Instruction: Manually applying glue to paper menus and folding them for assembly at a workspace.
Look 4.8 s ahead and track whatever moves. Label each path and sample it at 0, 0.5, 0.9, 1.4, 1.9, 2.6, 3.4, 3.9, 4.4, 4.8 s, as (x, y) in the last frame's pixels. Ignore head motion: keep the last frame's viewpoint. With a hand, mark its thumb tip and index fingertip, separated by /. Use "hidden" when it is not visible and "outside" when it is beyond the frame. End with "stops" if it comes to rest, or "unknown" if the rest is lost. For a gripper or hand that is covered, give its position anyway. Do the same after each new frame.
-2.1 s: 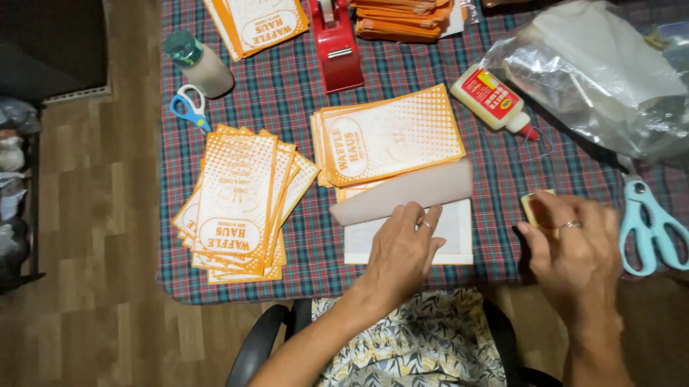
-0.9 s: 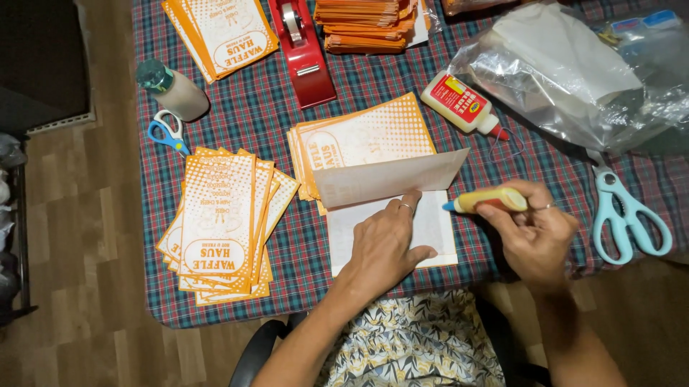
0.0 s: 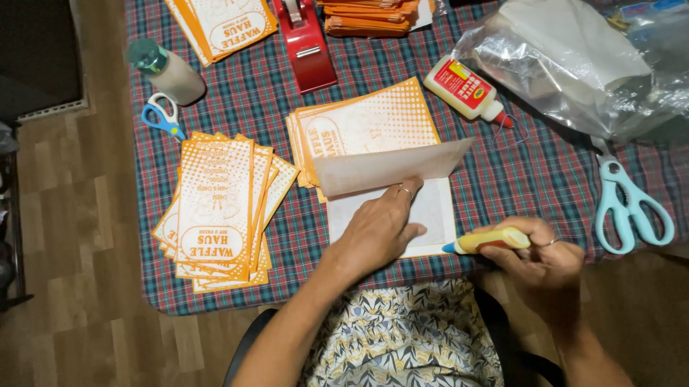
small yellow glue bottle with blue tip: (490, 240) (385, 260) (495, 220) (508, 208) stops
orange and white Waffle Haus paper sleeve: (391, 200) (393, 208) (395, 213) (393, 219) (391, 218) (393, 220) (390, 221) (401, 255) (211, 206) (209, 207)
orange and white Waffle Haus paper sleeve: (371, 127) (371, 127) (371, 127) (371, 127) (371, 127) (371, 127) (371, 127) (364, 133) (399, 207) (396, 216)
left hand: (423, 232)/(417, 181) (407, 211)/(402, 211) (415, 241)/(422, 231) (351, 270)/(359, 252) (344, 265)/(358, 252) (390, 236)/(374, 243) (314, 223)/(311, 194) (391, 281)/(403, 255) (180, 212)/(159, 187) (370, 258)/(378, 243)
right hand: (481, 246)/(496, 233) (376, 268)/(385, 251) (497, 223)/(513, 191) (460, 261)/(454, 249) (455, 261)/(444, 250) (459, 251)/(441, 186) (456, 256)/(437, 182) (403, 169)/(389, 142) (445, 240)/(422, 234) (467, 244)/(457, 227)

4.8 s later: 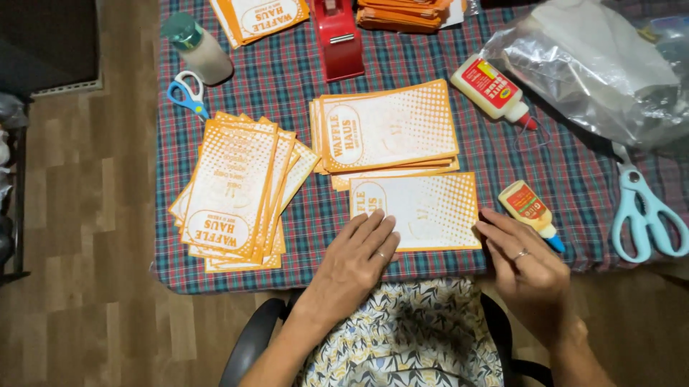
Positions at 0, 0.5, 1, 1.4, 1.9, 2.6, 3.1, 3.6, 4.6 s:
small yellow glue bottle with blue tip: (530, 211) (530, 211) (530, 211) (530, 211) (524, 213) (522, 187) (521, 220) (511, 249) (545, 221)
orange and white Waffle Haus paper sleeve: (415, 212) (419, 212) (414, 215) (415, 209) (412, 204) (413, 196) (412, 195) (411, 199) (418, 208)
left hand: (387, 251)/(398, 235) (398, 243)/(395, 233) (463, 261)/(458, 265) (429, 238)/(430, 234) (444, 214)/(429, 218) (450, 246)/(445, 180) (449, 248)/(445, 179) (433, 217)/(429, 204) (451, 239)/(452, 229)
right hand: (488, 242)/(480, 224) (532, 244)/(509, 253) (473, 239)/(458, 202) (507, 240)/(481, 224) (515, 230)/(533, 185) (508, 192)/(525, 180) (512, 225)/(522, 212) (497, 250)/(510, 239) (545, 208)/(567, 192)

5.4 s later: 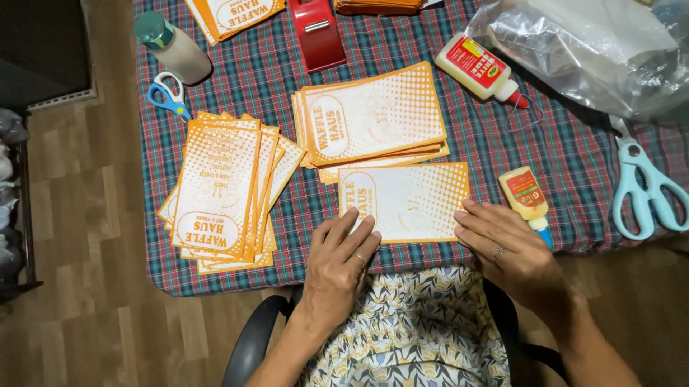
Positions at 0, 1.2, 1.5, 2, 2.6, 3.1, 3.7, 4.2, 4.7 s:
orange and white Waffle Haus paper sleeve: (404, 203) (405, 204) (404, 204) (407, 209) (230, 184) stops
orange and white Waffle Haus paper sleeve: (374, 113) (374, 113) (374, 113) (369, 114) (410, 192) (407, 199) (408, 199) (406, 195) (404, 184)
left hand: (372, 247)/(379, 233) (415, 208)/(419, 165) (363, 199)/(349, 173) (430, 276)/(412, 211) (212, 189)/(184, 153) (380, 240)/(392, 226) (395, 218)/(382, 219) (448, 220)/(447, 206) (445, 210)/(439, 161)
right hand: (469, 245)/(456, 233) (467, 244)/(451, 169) (464, 243)/(451, 168) (422, 158)/(417, 134) (458, 225)/(427, 219) (483, 225)/(476, 209) (487, 232)/(455, 225) (466, 216)/(457, 179) (515, 204)/(527, 173)

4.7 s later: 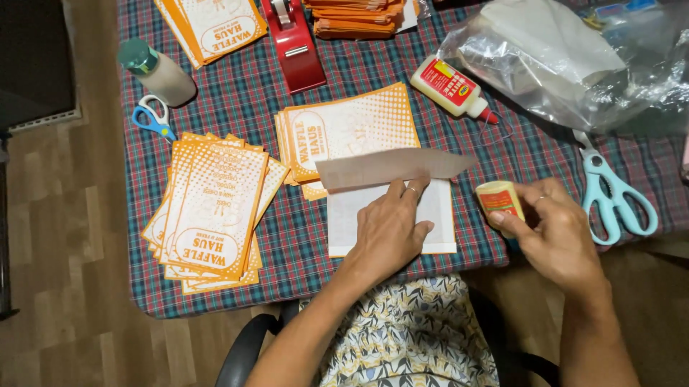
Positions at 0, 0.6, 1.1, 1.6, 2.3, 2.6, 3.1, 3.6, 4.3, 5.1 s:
small yellow glue bottle with blue tip: (502, 206) (492, 196) (494, 205) (486, 245) (364, 255) (500, 209) (501, 197) stops
orange and white Waffle Haus paper sleeve: (391, 200) (392, 194) (392, 187) (391, 190) (393, 182) (391, 200) (394, 218) (394, 217) (393, 217) (388, 219)
left hand: (431, 224)/(424, 177) (441, 242)/(425, 179) (441, 241)/(426, 181) (426, 223)/(426, 182) (414, 195)/(427, 188) (426, 232)/(434, 219) (372, 275)/(373, 265) (341, 261)/(356, 249) (375, 240)/(371, 233) (334, 203)/(326, 184)
right hand: (497, 217)/(506, 187) (486, 203)/(500, 188) (489, 211)/(502, 198) (479, 250)/(496, 238) (353, 260)/(365, 243) (510, 204)/(535, 181) (468, 229)/(470, 229) (451, 259)/(439, 249) (449, 253)/(441, 183) (448, 251)/(440, 186)

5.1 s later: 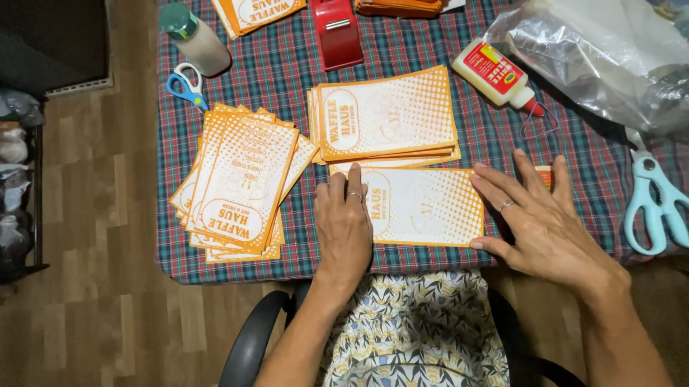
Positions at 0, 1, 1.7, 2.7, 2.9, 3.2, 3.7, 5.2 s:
small yellow glue bottle with blue tip: (544, 180) (544, 180) (544, 180) (544, 180) (544, 180) (544, 180) (544, 180) (576, 192)
orange and white Waffle Haus paper sleeve: (416, 206) (241, 176) stops
orange and white Waffle Haus paper sleeve: (386, 113) (417, 192) (423, 201) (423, 205) (422, 203) (422, 202) (422, 193) (426, 184)
left hand: (361, 186)/(355, 165) (228, 162)/(195, 133) (401, 237)/(421, 222) (480, 291)/(462, 301) (456, 224)/(460, 199) (445, 211)/(476, 187) (473, 214)/(469, 176) (457, 235)/(448, 168)
right hand: (475, 244)/(474, 177) (476, 232)/(451, 218) (509, 235)/(506, 213) (494, 230)/(470, 191) (498, 224)/(480, 192) (488, 244)/(484, 227) (484, 253)/(482, 253) (553, 199)/(590, 176)

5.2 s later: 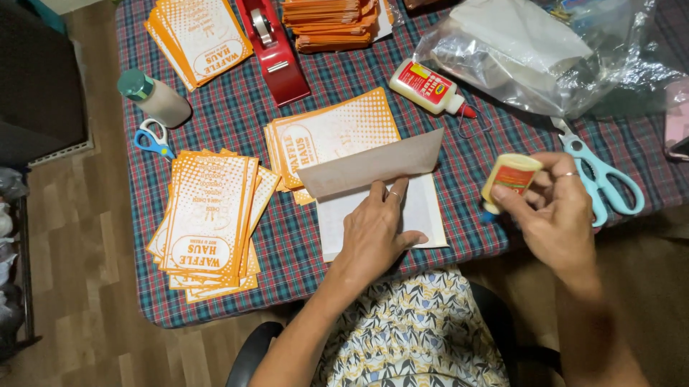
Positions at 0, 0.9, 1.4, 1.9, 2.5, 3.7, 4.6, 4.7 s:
small yellow glue bottle with blue tip: (508, 183) (475, 198) (500, 226) (454, 238) (343, 253) (457, 181) stops
orange and white Waffle Haus paper sleeve: (380, 196) (380, 197) (379, 197) (378, 190) (377, 181) (381, 216) stops
left hand: (424, 239)/(403, 178) (423, 272)/(405, 179) (418, 247)/(404, 179) (397, 240)/(405, 185) (384, 203)/(399, 187) (339, 266)/(348, 251) (349, 264)/(348, 251) (358, 253)/(351, 252)
right hand: (498, 191)/(525, 166) (471, 206)/(484, 191) (492, 238)/(504, 218) (449, 244)/(461, 230) (359, 260)/(366, 239) (442, 251)/(430, 242) (445, 242)/(431, 189) (448, 242)/(428, 181)

